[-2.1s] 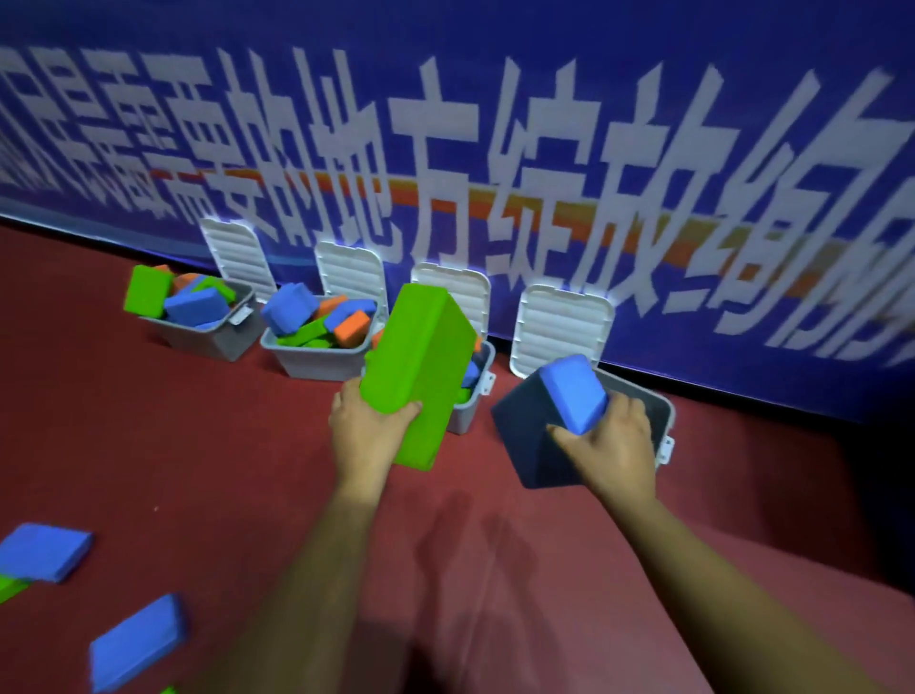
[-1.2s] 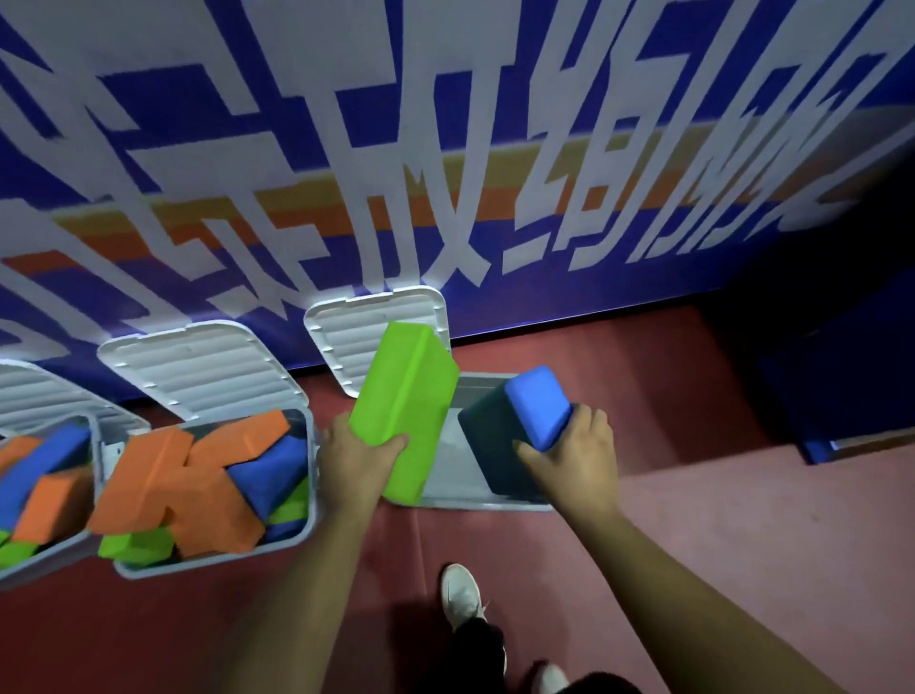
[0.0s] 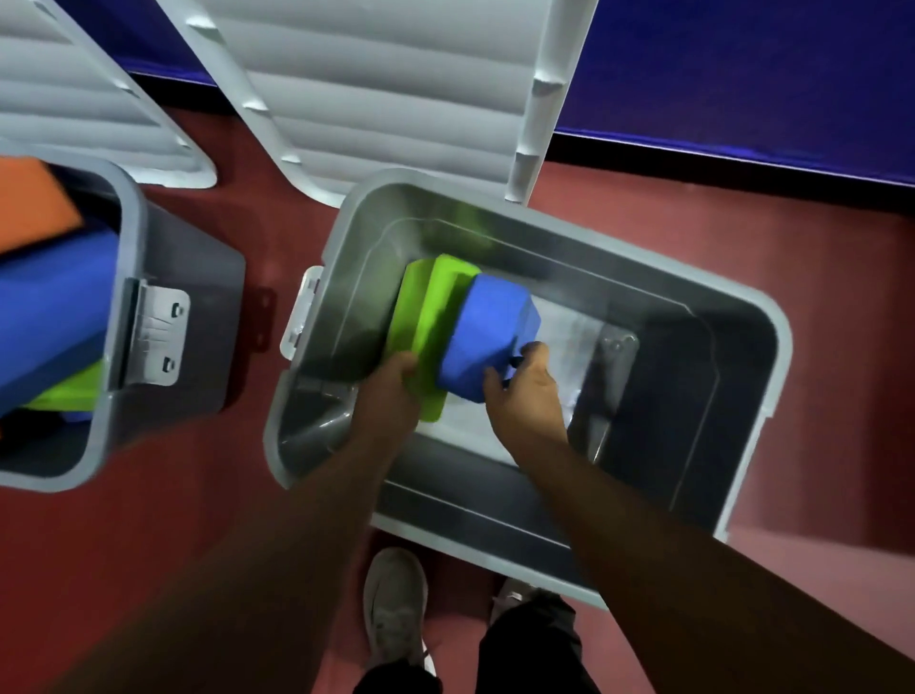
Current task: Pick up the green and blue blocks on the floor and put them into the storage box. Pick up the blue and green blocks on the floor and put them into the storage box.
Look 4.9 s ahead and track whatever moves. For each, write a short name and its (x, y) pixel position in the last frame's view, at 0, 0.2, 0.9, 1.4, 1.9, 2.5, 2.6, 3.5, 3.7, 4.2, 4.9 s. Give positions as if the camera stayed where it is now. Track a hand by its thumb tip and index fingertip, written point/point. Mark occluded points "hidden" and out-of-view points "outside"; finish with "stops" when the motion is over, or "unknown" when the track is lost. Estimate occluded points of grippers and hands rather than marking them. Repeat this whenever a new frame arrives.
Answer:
green foam block: (426, 329) (418, 327) (392, 363) stops
blue foam block: (488, 336) (476, 330) (473, 353) stops
left hand: (406, 398)/(410, 366) (403, 377)/(404, 370) unknown
right hand: (491, 374)/(515, 363) (488, 355)/(516, 353) unknown

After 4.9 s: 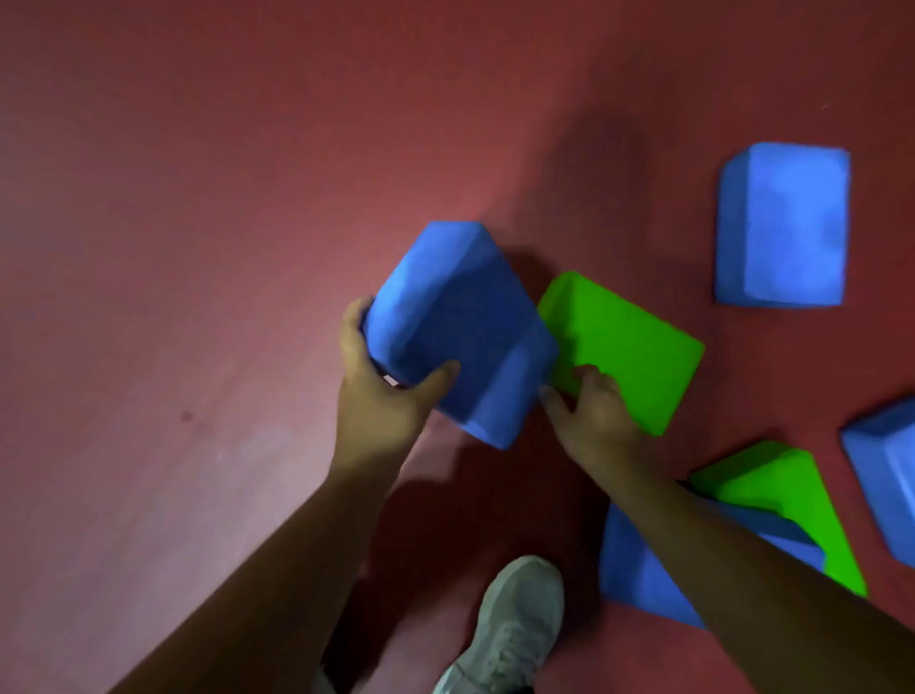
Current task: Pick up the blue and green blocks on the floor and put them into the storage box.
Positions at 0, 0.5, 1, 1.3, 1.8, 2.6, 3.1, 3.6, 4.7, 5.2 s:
blue foam block: (460, 329) (489, 322) (638, 59) hidden hidden hidden hidden hidden outside outside
green foam block: (622, 348) (612, 370) (884, 238) hidden hidden hidden hidden hidden hidden outside
left hand: (454, 369)/(381, 301) (493, 366)/(424, 297) (717, 89)/outside unknown
right hand: (538, 394)/(570, 387) (595, 379)/(646, 324) (873, 250)/outside unknown

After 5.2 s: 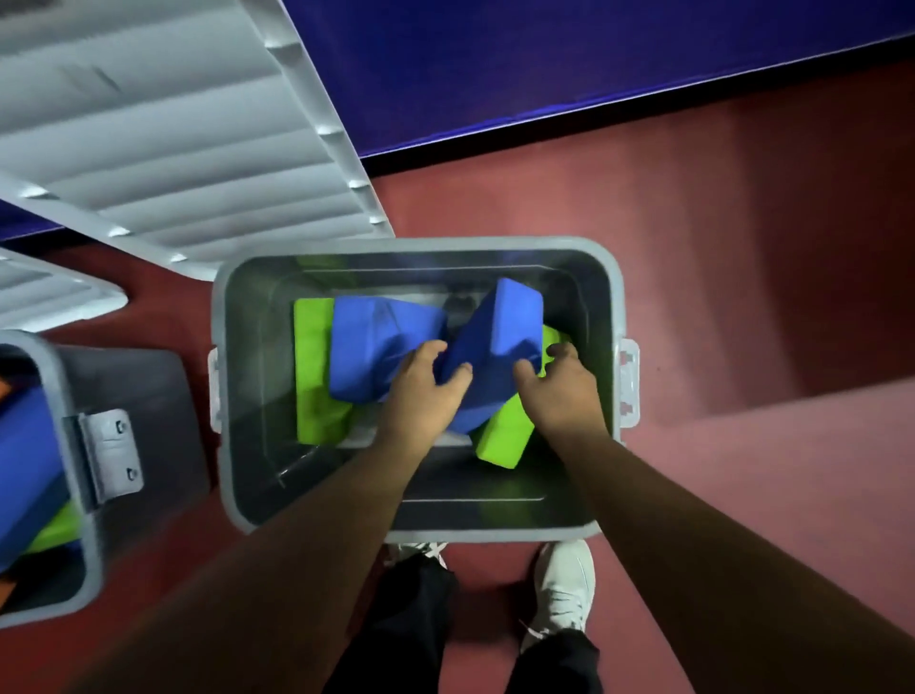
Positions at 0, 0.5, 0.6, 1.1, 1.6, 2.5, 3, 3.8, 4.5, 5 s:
blue foam block: (493, 351) (473, 374) stops
green foam block: (515, 422) (526, 382) stops
left hand: (464, 366)/(443, 345) outside unknown
right hand: (521, 364)/(547, 358) (876, 291)/(885, 179) unknown

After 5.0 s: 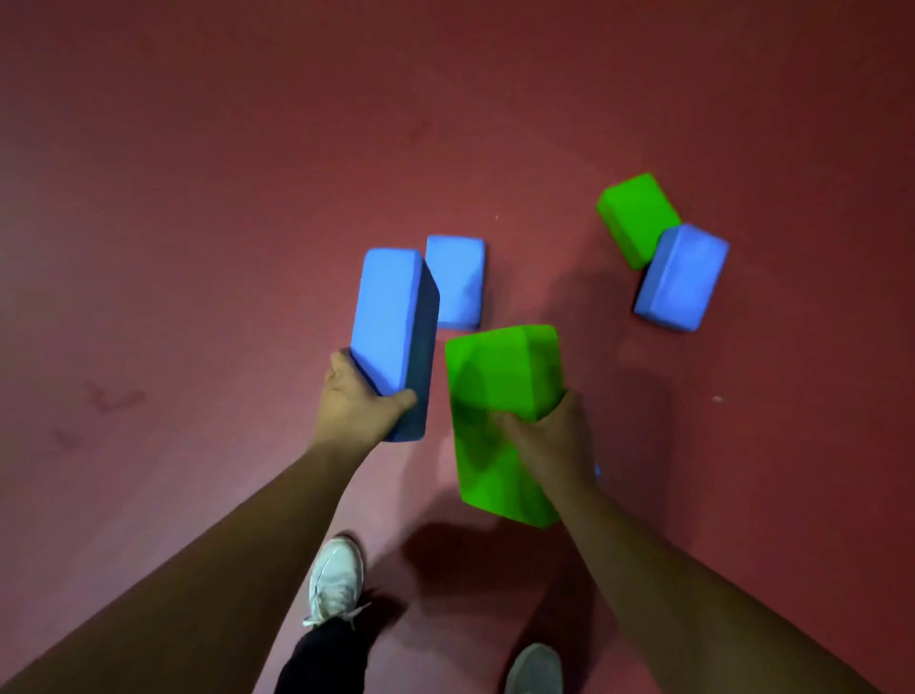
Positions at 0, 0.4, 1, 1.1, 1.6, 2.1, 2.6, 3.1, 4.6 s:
blue foam block: (395, 339) outside hidden hidden hidden hidden hidden outside outside
green foam block: (506, 421) outside hidden hidden hidden hidden hidden outside outside

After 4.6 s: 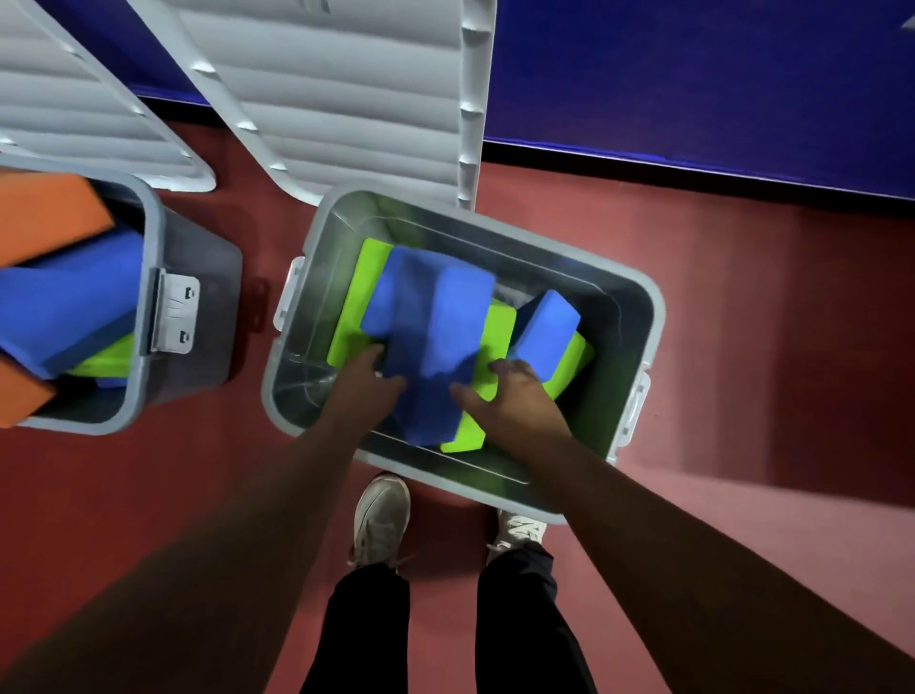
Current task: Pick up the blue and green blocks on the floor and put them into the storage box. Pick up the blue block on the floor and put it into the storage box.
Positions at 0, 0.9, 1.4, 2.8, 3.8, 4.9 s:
green foam block: (488, 369) (479, 402) stops

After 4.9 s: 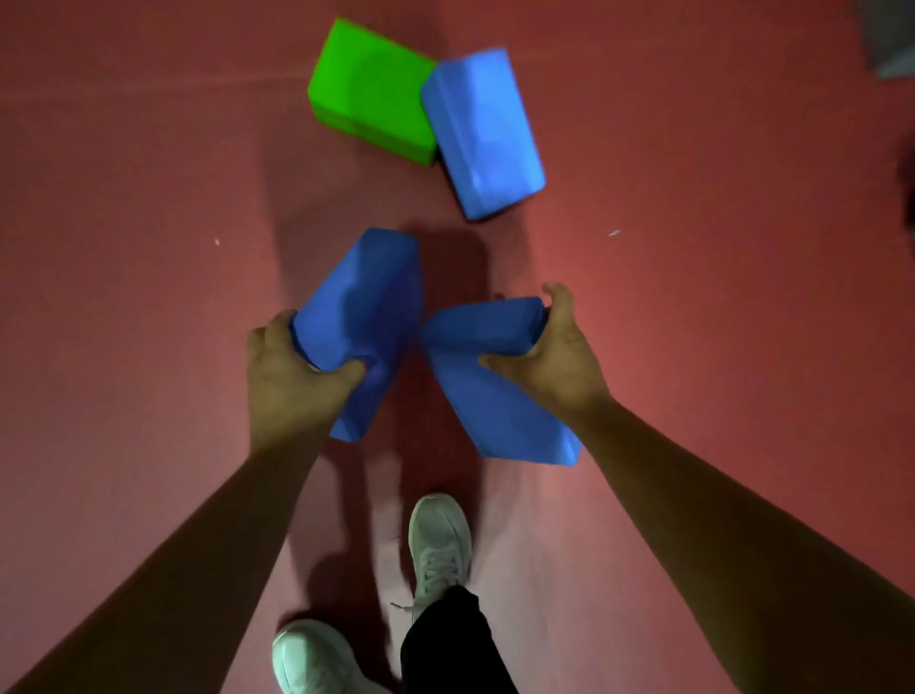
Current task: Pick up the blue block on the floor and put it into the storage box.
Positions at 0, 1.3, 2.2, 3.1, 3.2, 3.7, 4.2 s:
blue foam block: (360, 326) hidden hidden hidden hidden outside outside
blue foam block: (497, 379) hidden hidden hidden hidden outside outside

